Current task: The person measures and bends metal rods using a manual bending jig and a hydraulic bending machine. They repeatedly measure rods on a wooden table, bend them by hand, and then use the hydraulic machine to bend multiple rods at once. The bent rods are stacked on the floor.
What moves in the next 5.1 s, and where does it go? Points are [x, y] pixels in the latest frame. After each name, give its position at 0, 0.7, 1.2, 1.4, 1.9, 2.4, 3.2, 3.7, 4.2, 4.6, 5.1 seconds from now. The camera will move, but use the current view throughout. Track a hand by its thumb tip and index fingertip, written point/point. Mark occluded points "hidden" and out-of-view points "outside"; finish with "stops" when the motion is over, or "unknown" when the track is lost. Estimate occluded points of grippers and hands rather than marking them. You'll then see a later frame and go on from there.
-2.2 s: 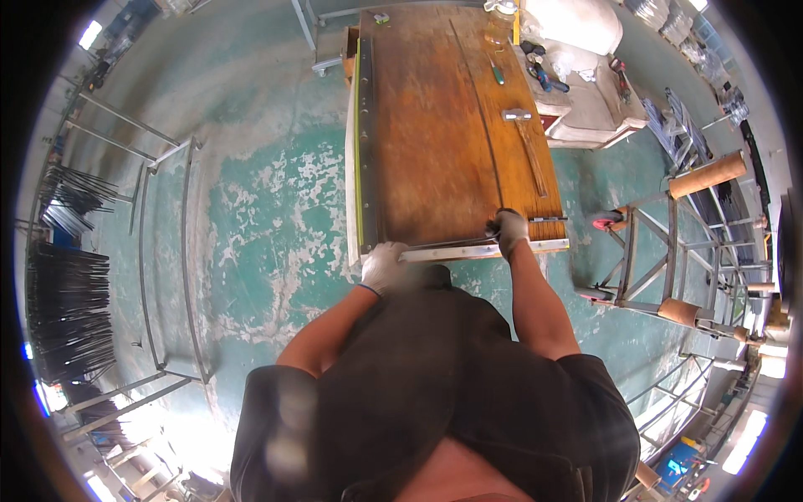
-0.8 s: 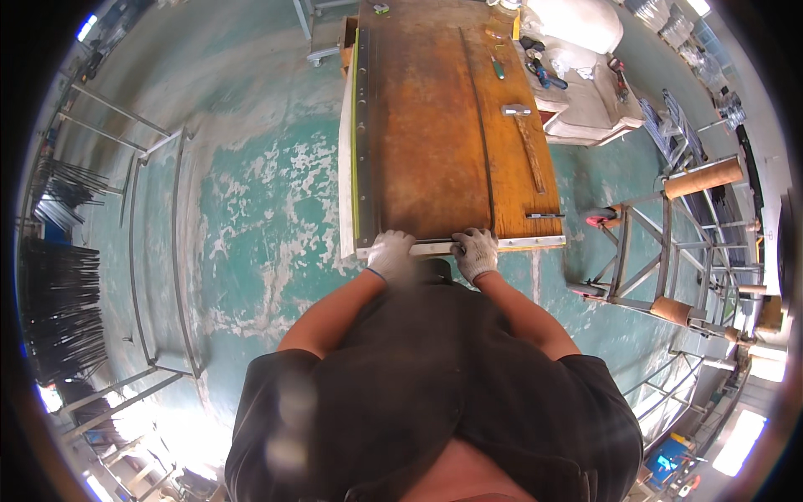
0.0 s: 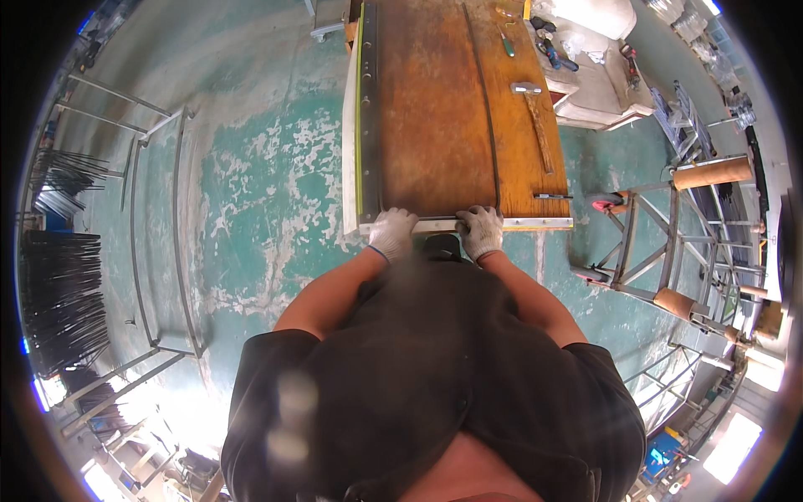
U-shaped bent metal rod: [489, 119] [490, 116] [487, 114] [488, 116] [486, 97] [289, 227] [271, 420] [347, 454] [388, 426] [435, 421] [459, 392]
left hand: [408, 232]/[412, 224] [408, 231]/[412, 223] [407, 232]/[411, 224] [407, 232]/[411, 224] [406, 232]/[405, 221] [252, 257]/[279, 199] [241, 423]/[243, 417] [326, 464]/[324, 463] [382, 440]/[380, 439] [440, 442]/[440, 445] [489, 415]/[489, 407]
right hand: [461, 224]/[461, 216] [461, 224]/[459, 217] [465, 219]/[468, 211] [492, 204]/[498, 194] [487, 180]/[487, 172] [390, 284]/[394, 281] [372, 349]/[368, 342] [355, 331]/[354, 326] [323, 347]/[322, 340] [306, 354]/[304, 348] [313, 373]/[310, 367]

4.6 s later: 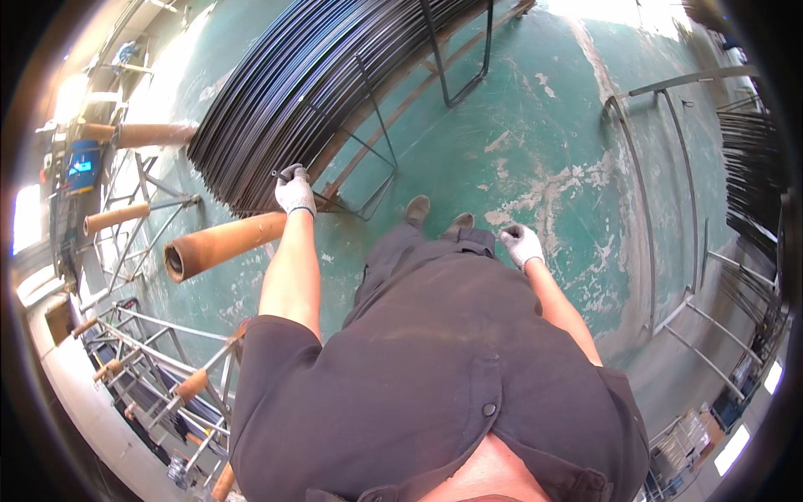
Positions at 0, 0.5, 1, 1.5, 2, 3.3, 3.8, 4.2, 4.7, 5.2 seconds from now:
U-shaped bent metal rod: [324, 198] [314, 214] [332, 213] hidden hidden hidden hidden hidden hidden hidden
left hand: [301, 170]/[300, 166] [268, 208]/[273, 213] [320, 226]/[319, 227] [476, 76]/[471, 78] [565, 31]/[558, 33] outside outside outside outside outside
right hand: [502, 234]/[505, 232] [490, 217]/[494, 214] [514, 216]/[517, 217] [581, 151]/[580, 154] [618, 139]/[617, 150] unknown

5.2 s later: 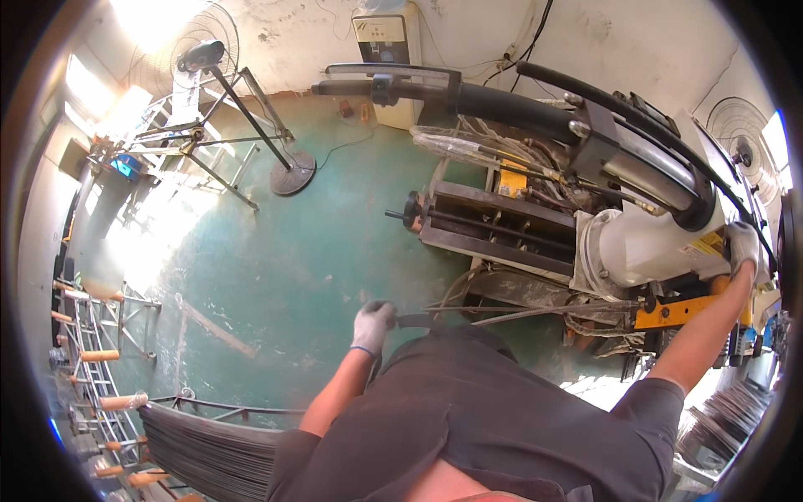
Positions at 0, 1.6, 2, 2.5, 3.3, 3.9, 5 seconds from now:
left hand: [388, 304]/[390, 302] [404, 75]/[427, 113] [419, 88]/[423, 118] [418, 89]/[410, 110] [416, 86]/[415, 112] [413, 86]/[411, 110] [414, 84]/[410, 106]
right hand: [729, 224]/[726, 227] [400, 93]/[422, 100] [395, 101]/[412, 106] [397, 97]/[405, 110] [403, 93]/[417, 96] [399, 103]/[408, 111] [373, 109]/[386, 121]

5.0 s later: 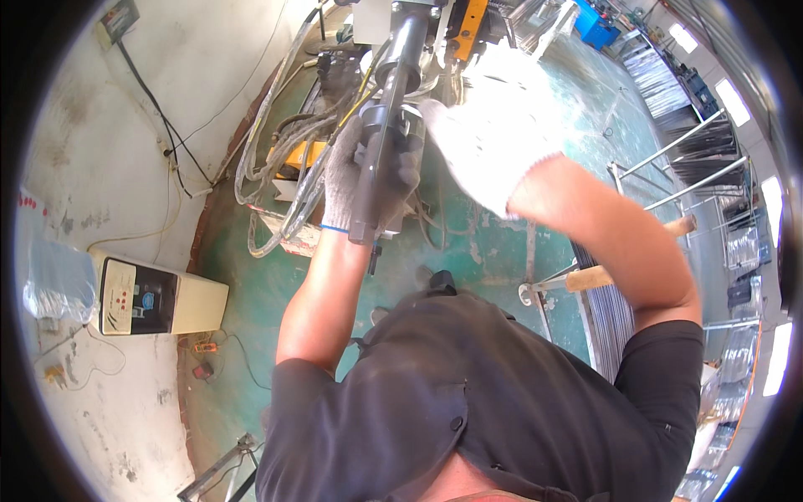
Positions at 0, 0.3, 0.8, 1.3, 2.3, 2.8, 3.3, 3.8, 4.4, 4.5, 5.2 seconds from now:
silver hex key: [415, 112] [434, 119] [429, 115] [418, 99] [406, 96] [390, 96] [394, 90] [395, 58] [402, 139] stops
black threaded stop collar: [383, 120] [389, 128] [391, 123] [390, 125] [388, 142] [391, 136] [385, 139] [387, 139] [397, 129] [395, 132] [391, 133]
left hand: [354, 119]/[401, 120] [362, 121]/[402, 122] [390, 120]/[404, 125] [410, 143]/[405, 139] [331, 139]/[362, 155] [345, 136]/[363, 143] [331, 143]/[357, 151] [340, 147]/[343, 169] [336, 142]/[329, 154] [330, 144]/[326, 155] [324, 149]/[317, 149]
right hand: [449, 129]/[452, 128] [455, 142]/[477, 137] [455, 130]/[484, 128] [438, 101]/[455, 79] [400, 55]/[399, 35] [404, 92]/[398, 72] [404, 96]/[397, 82] [408, 79]/[408, 67] [401, 164]/[360, 149] [398, 167]/[363, 153] [385, 164]/[362, 157]

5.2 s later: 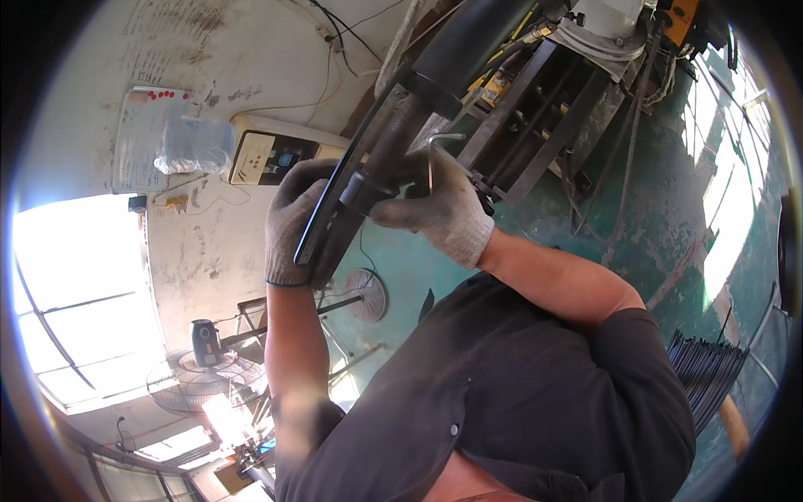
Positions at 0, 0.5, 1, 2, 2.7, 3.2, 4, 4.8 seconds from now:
silver hex key: [432, 173] [417, 163] [465, 206] [342, 216] [328, 131] [345, 121] [364, 96] [344, 165]
black threaded stop collar: [364, 196] [363, 195] [365, 191] [365, 191] [403, 174] [413, 185] [411, 186] [418, 188]
left hand: [326, 178]/[334, 165] [333, 180]/[343, 168] [426, 250]/[434, 231] [386, 219]/[396, 214] [342, 157]/[369, 148] [360, 149]/[378, 147] [371, 139]/[398, 142] [361, 171]/[374, 164]
right hand: [372, 213]/[386, 176] [358, 214]/[391, 163] [470, 170]/[446, 179] [422, 220]/[420, 197] [457, 159]/[428, 148] [458, 174]/[438, 160] [447, 172]/[434, 162] [446, 176]/[444, 161]

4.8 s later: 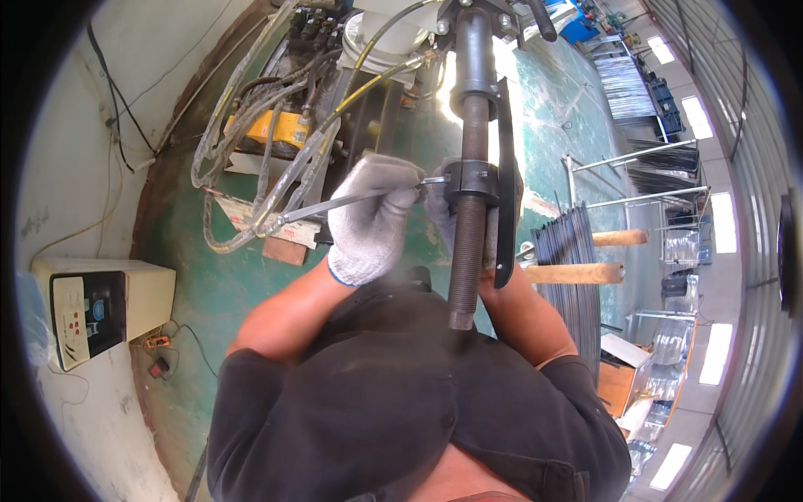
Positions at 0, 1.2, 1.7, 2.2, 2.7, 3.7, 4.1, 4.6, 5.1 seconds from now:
silver hex key: [349, 201] [346, 151] [350, 138] [412, 125] [424, 116] [416, 119] [414, 127] [407, 113] [414, 119]
black threaded stop collar: [473, 183] [470, 183] [472, 182] [474, 182] [474, 183] [465, 178] [459, 163] [459, 173] [467, 176]
left hand: [415, 186]/[411, 179] [412, 167]/[411, 164] [406, 162]/[409, 164] [424, 143]/[429, 151] [432, 137]/[438, 148] [427, 50]/[435, 55] [427, 62]/[427, 73] [416, 34]/[425, 41] [430, 37]/[435, 43]
right hand: [481, 168]/[451, 163] [490, 162]/[451, 161] [490, 161]/[452, 165] [469, 172]/[456, 165] [472, 172]/[459, 165] [496, 147]/[446, 156] [487, 130]/[453, 137] [492, 135]/[452, 146] [495, 134]/[463, 144]

